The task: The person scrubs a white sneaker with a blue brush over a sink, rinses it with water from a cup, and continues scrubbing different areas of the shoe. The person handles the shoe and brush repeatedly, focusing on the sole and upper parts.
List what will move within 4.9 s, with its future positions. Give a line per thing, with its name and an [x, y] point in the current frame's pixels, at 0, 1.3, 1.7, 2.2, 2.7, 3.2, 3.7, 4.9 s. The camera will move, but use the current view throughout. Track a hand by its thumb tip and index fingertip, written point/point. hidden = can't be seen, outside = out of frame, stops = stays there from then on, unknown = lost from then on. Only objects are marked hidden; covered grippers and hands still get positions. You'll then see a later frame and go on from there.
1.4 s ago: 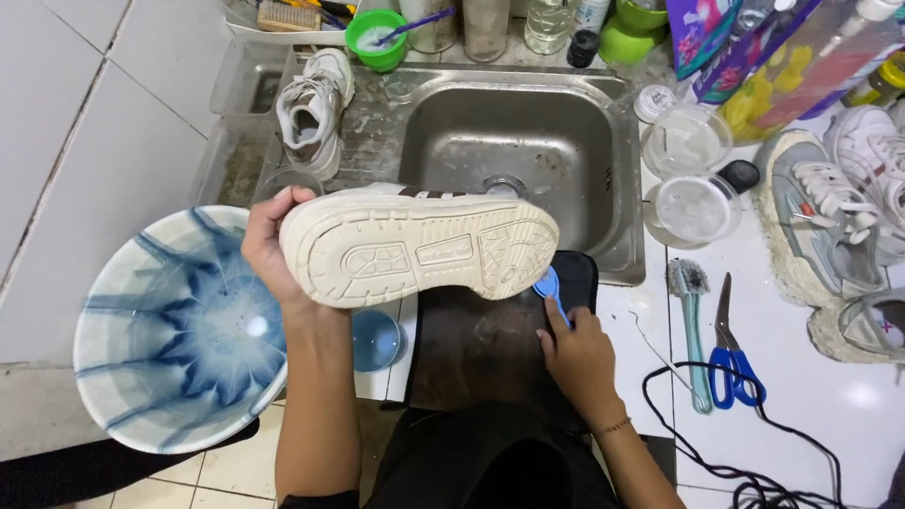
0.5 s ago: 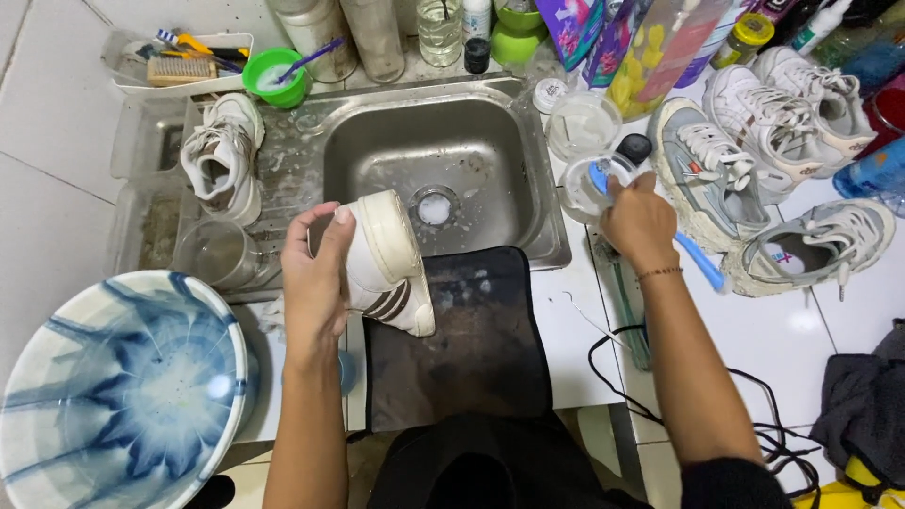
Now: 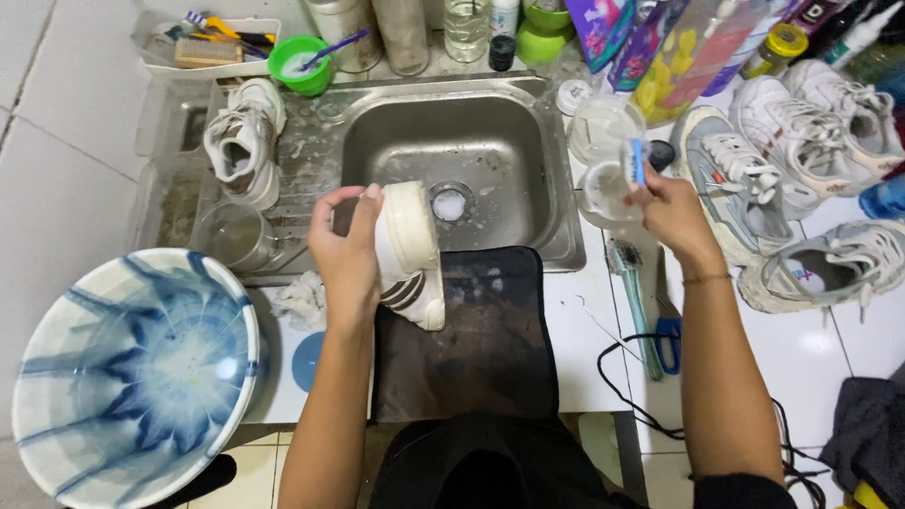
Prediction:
white sneaker with brown stripes: [407, 254] [401, 244] [401, 245] [400, 243] [410, 238] [423, 234] [420, 234] [401, 233]
blue long-handled scrub brush: [658, 205] [481, 289] [482, 271] [502, 273] [535, 291] [547, 262] [558, 251] [532, 328]
left hand: [375, 189]/[359, 192] [352, 174]/[342, 188] [347, 173]/[338, 189] [345, 169]/[335, 187] [383, 160]/[354, 175] [397, 146]/[369, 161] [395, 149]/[368, 161] [350, 163]/[335, 181]
right hand: [632, 186]/[628, 166] [465, 279]/[433, 244] [462, 263]/[431, 242] [478, 263]/[437, 242] [495, 286]/[456, 269] [505, 261]/[455, 253] [501, 266]/[485, 238] [508, 319]/[469, 285]

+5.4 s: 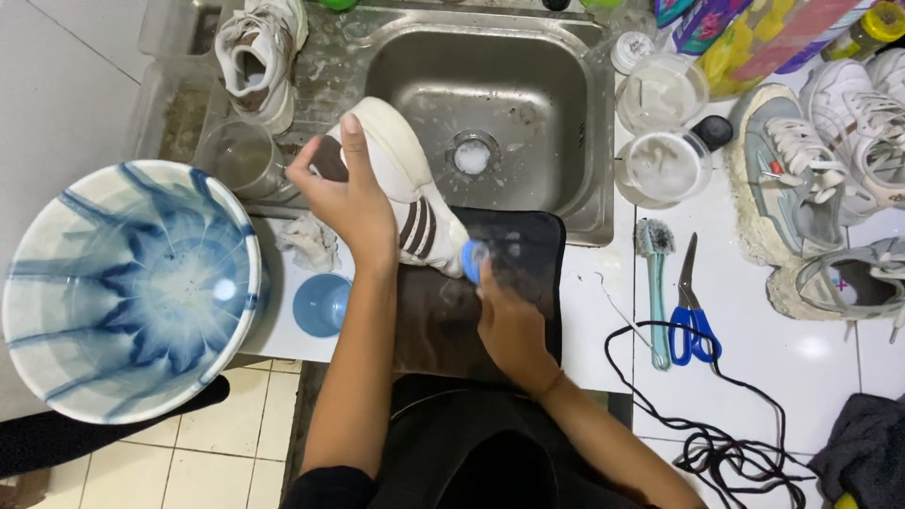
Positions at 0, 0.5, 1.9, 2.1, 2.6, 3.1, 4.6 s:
white sneaker with brown stripes: [400, 189] [381, 225] [426, 198] [422, 195] [434, 206] [463, 227] [468, 220]
blue long-handled scrub brush: [506, 314] [489, 303] [506, 251] [512, 249] [576, 194] [620, 140] [640, 103]
left hand: [349, 121]/[315, 143] [398, 218]/[297, 211] [380, 155]/[380, 167] [368, 151]/[368, 163] [402, 147]/[402, 148] [470, 149]/[472, 153] [466, 137]/[453, 146]
right hand: [486, 295]/[480, 260] [466, 280]/[466, 244] [483, 249]/[470, 200] [490, 245]/[471, 196] [525, 172]/[530, 120] [540, 148]/[569, 181] [546, 128]/[591, 146]

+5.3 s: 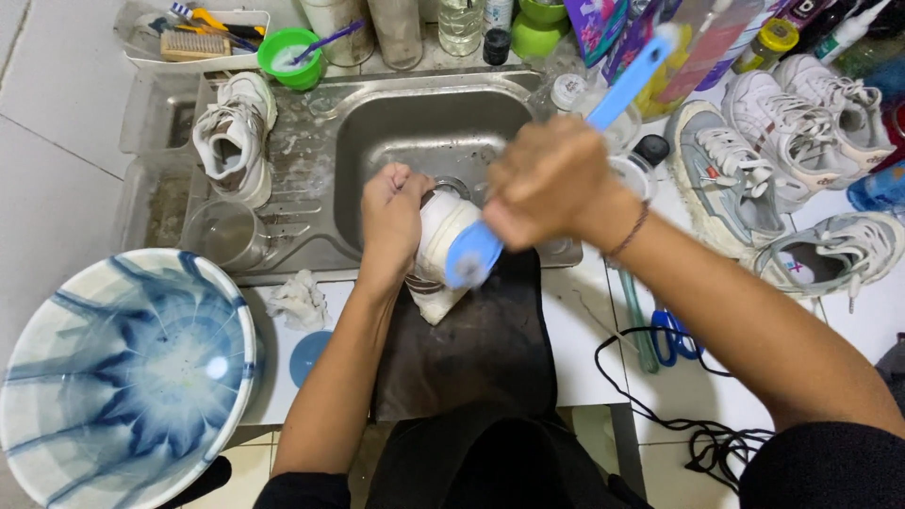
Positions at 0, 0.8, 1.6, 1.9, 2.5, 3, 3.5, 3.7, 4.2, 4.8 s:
white sneaker with brown stripes: [444, 254] [422, 239] [423, 236] [423, 239] [422, 266] [425, 292] [426, 298] [433, 302] [423, 316] [434, 309]
blue long-handled scrub brush: [559, 163] [524, 253] [530, 268] [529, 284] [514, 303] [527, 341] [547, 345] [515, 361] [531, 356] [493, 365]
left hand: [424, 178]/[415, 193] [378, 165]/[381, 173] [369, 167]/[375, 172] [369, 169]/[374, 174] [386, 196]/[376, 213] [404, 248]/[366, 264] [417, 249]/[377, 261] [425, 259]/[382, 264] [413, 281]/[369, 282] [424, 278]/[378, 277]
right hand: [488, 194]/[519, 196] [476, 250]/[441, 229] [487, 273]/[436, 267] [482, 286]/[439, 278] [467, 293]/[444, 251] [478, 355]/[449, 301] [510, 356]/[484, 314] [475, 369]/[453, 340] [490, 357]/[482, 346] [471, 382]/[404, 354]

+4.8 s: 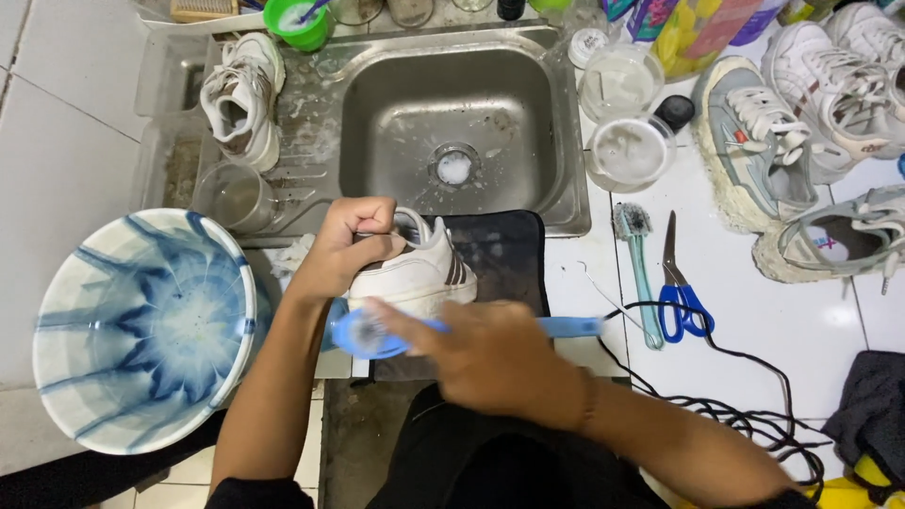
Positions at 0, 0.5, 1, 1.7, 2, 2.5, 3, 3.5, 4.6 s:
white sneaker with brown stripes: [412, 271] [393, 293] [394, 293] [387, 289] [390, 288] [375, 279] [370, 279] [380, 284] [430, 163]
blue long-handled scrub brush: [467, 329] [481, 359] [518, 335] [514, 339] [496, 350] [496, 313] [468, 319] [526, 287] [520, 268]
left hand: [403, 240]/[355, 237] [356, 265]/[309, 272] [346, 260]/[303, 269] [337, 258]/[296, 266] [343, 263]/[299, 270] [302, 240]/[280, 264] [290, 247]/[276, 270] [324, 274]/[294, 305] [405, 160]/[428, 174]
right hand: [446, 346]/[374, 313] [439, 360]/[424, 330] [483, 324]/[479, 294] [480, 323]/[473, 292] [447, 338]/[432, 293] [468, 292]/[468, 258] [440, 304]/[436, 273] [500, 251]/[506, 229] [490, 248]/[482, 224]

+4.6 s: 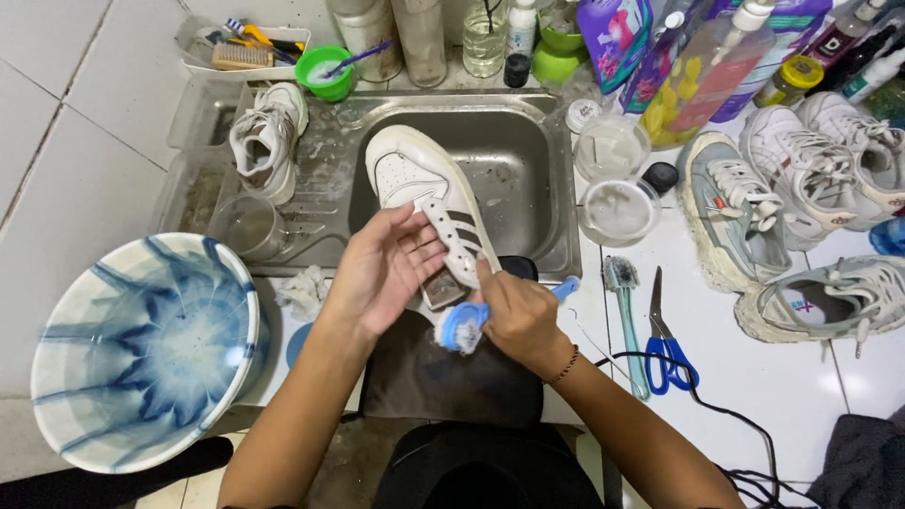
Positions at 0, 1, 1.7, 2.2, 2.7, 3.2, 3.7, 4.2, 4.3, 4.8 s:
white sneaker with brown stripes: [431, 209] [412, 246] [418, 243] [423, 243] [425, 251] [433, 252] [446, 245] [456, 241] [452, 239] [450, 248]
blue long-handled scrub brush: [509, 310] [481, 278] [483, 259] [495, 302] [503, 322] [500, 276] [525, 257] [546, 308] [541, 277] [525, 259]
left hand: [409, 206]/[429, 219] [388, 231]/[407, 262] [395, 230]/[409, 267] [397, 230]/[409, 266] [397, 243]/[409, 278] [408, 247]/[418, 283] [439, 242]/[441, 275] [454, 238]/[453, 271] [457, 234]/[457, 269] [446, 251]/[449, 284]
right hand: [482, 289]/[476, 267] [461, 268]/[441, 222] [463, 250]/[439, 203] [475, 292]/[456, 251] [479, 303]/[479, 271] [470, 258]/[467, 226] [490, 242]/[472, 194] [512, 290]/[502, 254] [507, 258]/[496, 214] [483, 245]/[474, 192]

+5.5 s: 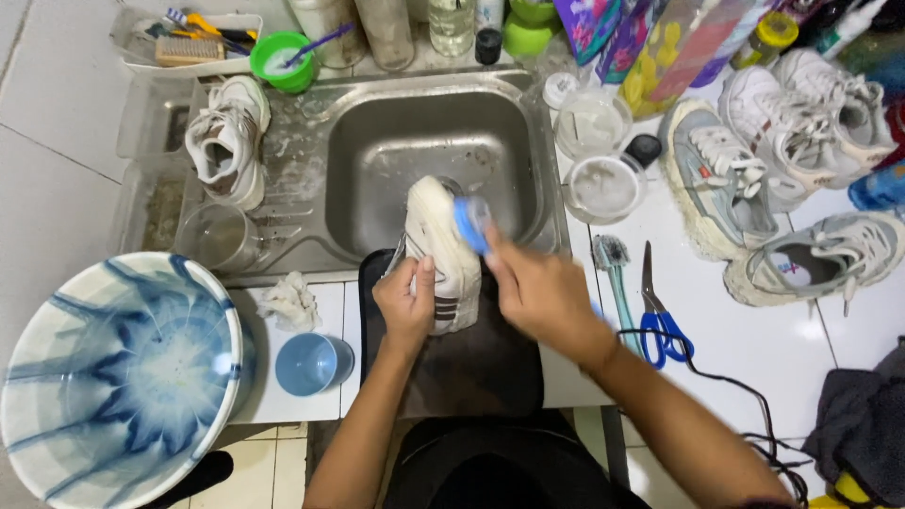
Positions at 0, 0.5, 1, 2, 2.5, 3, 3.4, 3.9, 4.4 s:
white sneaker with brown stripes: [441, 254] [442, 254] [440, 248] [445, 247] [465, 238] [463, 232] [465, 236] [469, 257] [474, 250]
blue long-handled scrub brush: [534, 280] [530, 232] [537, 265] [528, 232] [561, 232] [571, 288] [580, 284] [606, 314] [592, 257]
left hand: [424, 256]/[423, 293] [420, 252]/[416, 289] [416, 246]/[414, 281] [427, 243]/[429, 280] [470, 232]/[466, 271] [471, 231]/[471, 264] [476, 237]/[477, 271] [450, 253]/[443, 286] [452, 227]/[452, 267]
right hand: [493, 262]/[485, 228] [493, 231]/[468, 198] [503, 271]/[485, 254] [489, 224]/[476, 190] [516, 216]/[496, 161] [529, 269]/[519, 226] [538, 264]/[525, 214] [567, 292]/[547, 261] [551, 253]/[517, 234]

